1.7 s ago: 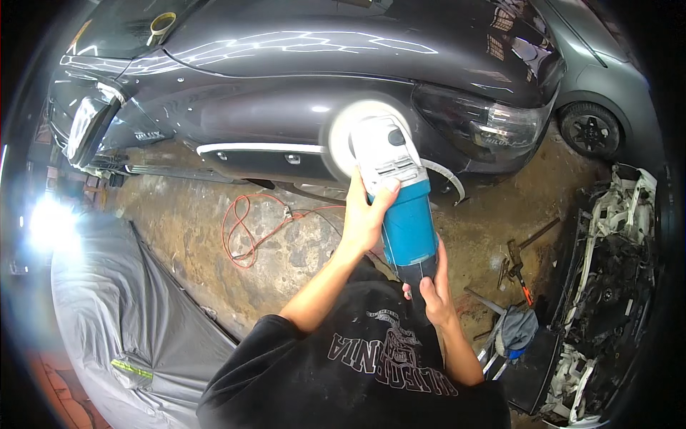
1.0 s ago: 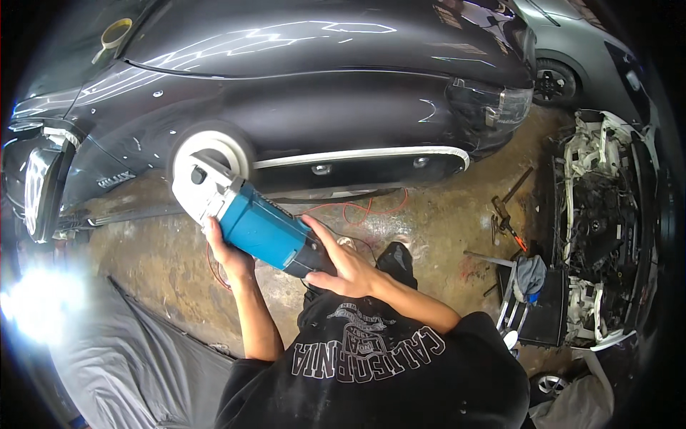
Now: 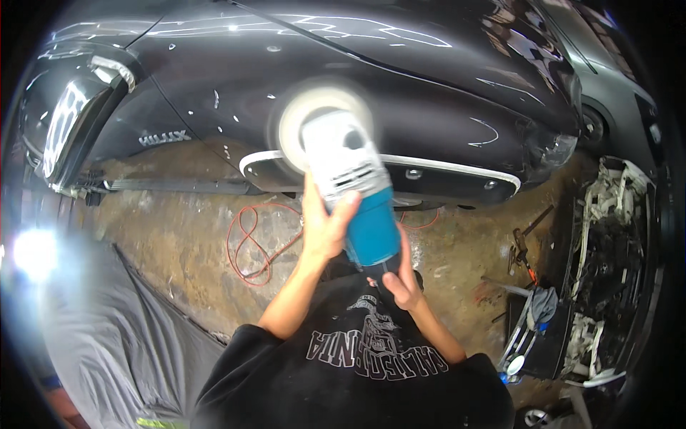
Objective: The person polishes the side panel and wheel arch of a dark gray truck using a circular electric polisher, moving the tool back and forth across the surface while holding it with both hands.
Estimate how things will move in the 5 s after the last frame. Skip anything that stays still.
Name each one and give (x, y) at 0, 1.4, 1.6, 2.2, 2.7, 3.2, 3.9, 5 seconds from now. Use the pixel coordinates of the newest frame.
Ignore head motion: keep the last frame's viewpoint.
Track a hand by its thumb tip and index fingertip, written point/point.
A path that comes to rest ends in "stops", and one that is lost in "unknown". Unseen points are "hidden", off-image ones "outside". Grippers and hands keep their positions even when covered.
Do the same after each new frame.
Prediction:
teal and silver electric polisher: (358, 195) (237, 184) (213, 180) (224, 169) (290, 169) (210, 172) (324, 187) (392, 212)
left hand: (357, 193)/(331, 158) (238, 213)/(235, 163) (208, 204)/(203, 163) (219, 200)/(218, 150) (298, 206)/(299, 141) (172, 167)/(193, 143) (302, 152)/(318, 136) (406, 222)/(387, 187)
right hand: (386, 275)/(396, 225) (230, 234)/(266, 204) (214, 225)/(244, 195) (215, 219)/(254, 193) (238, 215)/(289, 194) (222, 249)/(255, 207) (309, 275)/(347, 242) (336, 290)/(382, 259)

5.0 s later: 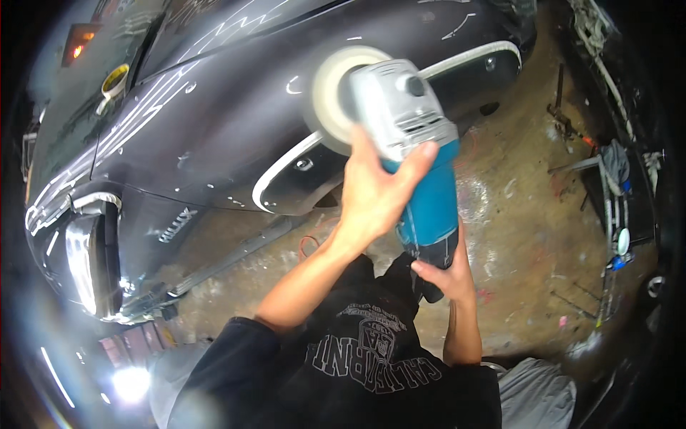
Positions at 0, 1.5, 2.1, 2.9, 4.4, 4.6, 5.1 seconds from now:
teal and silver electric polisher: (413, 150) (276, 210) (421, 164) (359, 149) (182, 212) (187, 226) (237, 181)
left hand: (429, 147)/(388, 128) (261, 231)/(240, 200) (425, 205)/(377, 152) (343, 194)/(297, 152) (159, 237)/(165, 205) (168, 254)/(170, 221) (237, 213)/(220, 171)
right hand: (409, 268)/(439, 207) (333, 281)/(342, 217) (410, 273)/(437, 226) (369, 257)/(390, 212) (250, 260)/(242, 200) (258, 259)/(243, 204) (288, 247)/(304, 185)

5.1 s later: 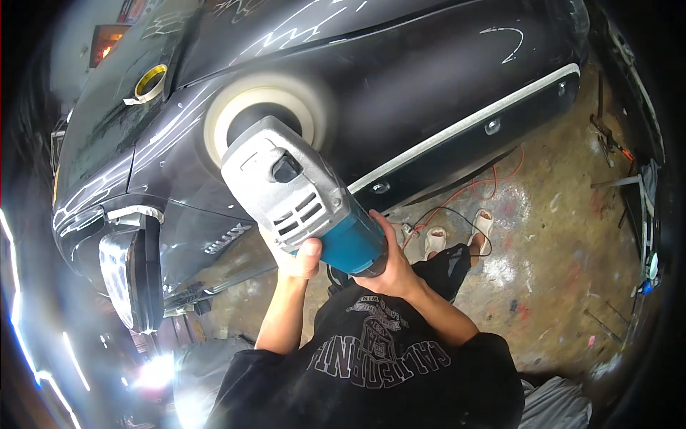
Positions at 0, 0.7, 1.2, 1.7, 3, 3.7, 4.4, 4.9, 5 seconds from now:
teal and silver electric polisher: (302, 204) (333, 263) (407, 225) (369, 262) (315, 240) (316, 219) (326, 245) (305, 251) (318, 249)
left hand: (308, 244)/(282, 191) (316, 294)/(323, 257) (378, 266)/(367, 207) (330, 279)/(345, 244) (300, 268)/(309, 219) (300, 261)/(315, 205) (328, 267)/(332, 222) (313, 272)/(314, 224) (323, 271)/(328, 224)
right hand: (353, 272)/(374, 209) (407, 304)/(404, 249) (446, 305)/(471, 237) (452, 296)/(426, 231) (408, 293)/(337, 175) (404, 245)/(331, 121) (386, 279)/(305, 195) (343, 296)/(273, 203) (353, 289)/(290, 195)

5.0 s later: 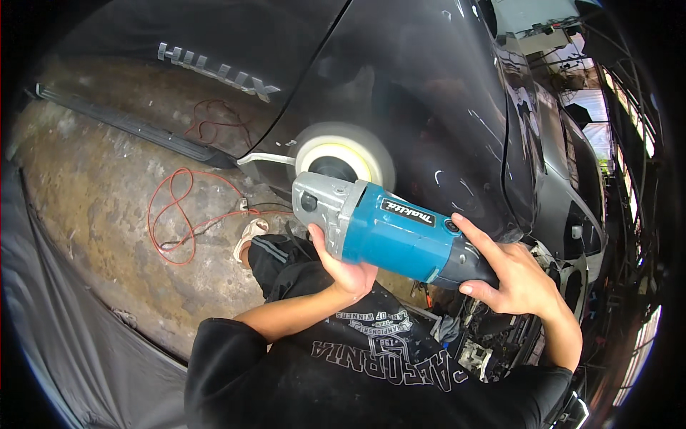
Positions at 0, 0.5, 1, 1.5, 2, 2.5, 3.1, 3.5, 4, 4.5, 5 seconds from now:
teal and silver electric polisher: (367, 222) (407, 180) (408, 193) (399, 233) (428, 260) (307, 217) (429, 251) (369, 221) (337, 152) (386, 174) (362, 123)
left hand: (303, 228)/(342, 193) (313, 184)/(369, 141) (323, 193)/(366, 154) (341, 231)/(363, 203) (423, 252)/(417, 240) (258, 180)/(278, 156) (452, 225)/(439, 209) (380, 179)/(366, 155) (341, 92)/(343, 73) (423, 130)/(405, 97) (352, 35)/(375, 34)
right hand: (469, 291)/(465, 211) (522, 275)/(528, 177) (519, 275)/(517, 184) (471, 289)/(480, 232) (445, 324)/(446, 287) (332, 288)/(353, 240) (401, 314)/(407, 280) (347, 303)/(371, 259) (300, 242)/(356, 201) (330, 249)/(384, 217) (315, 244)/(382, 186)

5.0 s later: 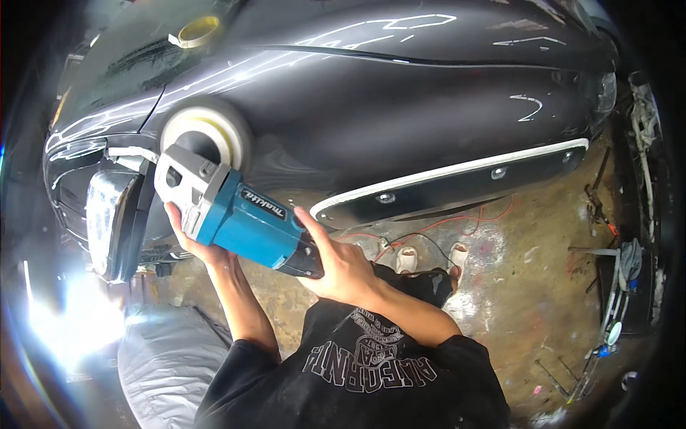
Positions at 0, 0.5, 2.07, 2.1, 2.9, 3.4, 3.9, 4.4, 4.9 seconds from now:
teal and silver electric polisher: (225, 206) (317, 179) (210, 137) (206, 141) (224, 160) (245, 160) (269, 166) (249, 190) (425, 232)
left hand: (168, 208)/(193, 169) (253, 168)/(274, 151) (186, 187)/(209, 149) (181, 184)/(205, 145) (205, 208)/(230, 156) (220, 200)/(241, 158) (233, 205)/(248, 168) (221, 224)/(233, 181) (368, 235)/(395, 204)
right hand: (305, 273)/(305, 207) (357, 279)/(391, 204) (260, 166)/(278, 39) (234, 159)/(267, 30) (261, 173)/(256, 40) (296, 167)/(295, 50) (372, 166)/(337, 78) (351, 188)/(293, 119) (513, 297)/(505, 227)

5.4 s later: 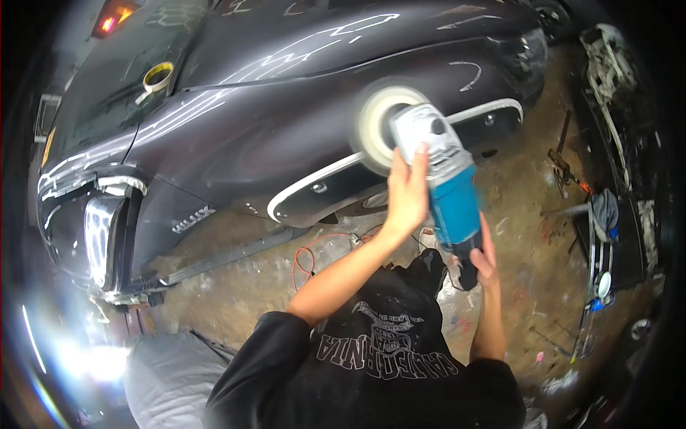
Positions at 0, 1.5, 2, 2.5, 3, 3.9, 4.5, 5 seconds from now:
teal and silver electric polisher: (442, 172) (221, 214) (286, 169) (213, 213) (228, 175) (204, 183) (241, 231) (371, 212)
left hand: (419, 160)/(411, 144) (177, 216)/(186, 194) (260, 148)/(263, 129) (168, 213)/(179, 190) (165, 168)/(185, 144) (153, 170)/(167, 152) (206, 248)/(223, 212) (325, 215)/(337, 199)
right hand: (474, 250)/(474, 209) (275, 258)/(278, 211) (287, 232)/(324, 189) (265, 257)/(275, 208) (281, 249)/(299, 192) (259, 276)/(278, 203) (323, 260)/(296, 210) (434, 263)/(428, 201)

